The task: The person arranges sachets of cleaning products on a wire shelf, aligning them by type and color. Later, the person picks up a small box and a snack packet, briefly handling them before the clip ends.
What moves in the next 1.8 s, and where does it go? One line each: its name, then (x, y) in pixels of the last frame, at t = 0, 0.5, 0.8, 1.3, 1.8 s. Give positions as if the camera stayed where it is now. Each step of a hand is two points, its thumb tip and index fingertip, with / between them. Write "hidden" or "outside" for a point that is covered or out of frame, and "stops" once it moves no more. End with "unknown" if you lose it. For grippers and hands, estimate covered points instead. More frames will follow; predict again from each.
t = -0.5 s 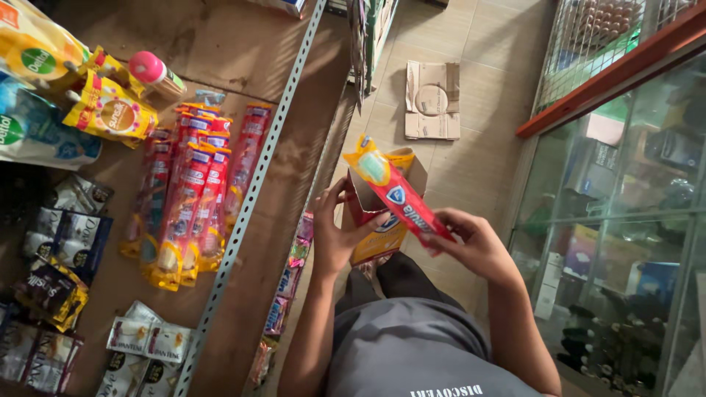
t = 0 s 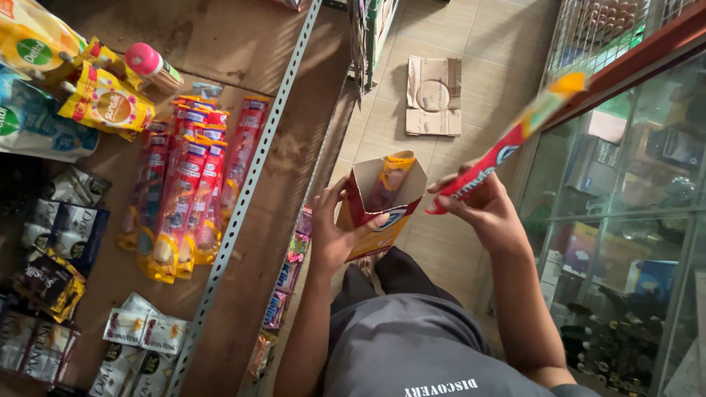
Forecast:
red and yellow Formula toothbrush pack: (503, 148) (434, 161) (447, 156) (421, 183) (396, 186)
left hand: (386, 220)/(351, 177) (397, 222)/(372, 177) (396, 222)/(366, 176) (396, 224)/(371, 175) (385, 221)/(361, 175)
right hand: (444, 201)/(459, 169) (428, 186)/(432, 178) (433, 177)/(456, 140) (418, 190)/(443, 153) (413, 179)/(414, 165)

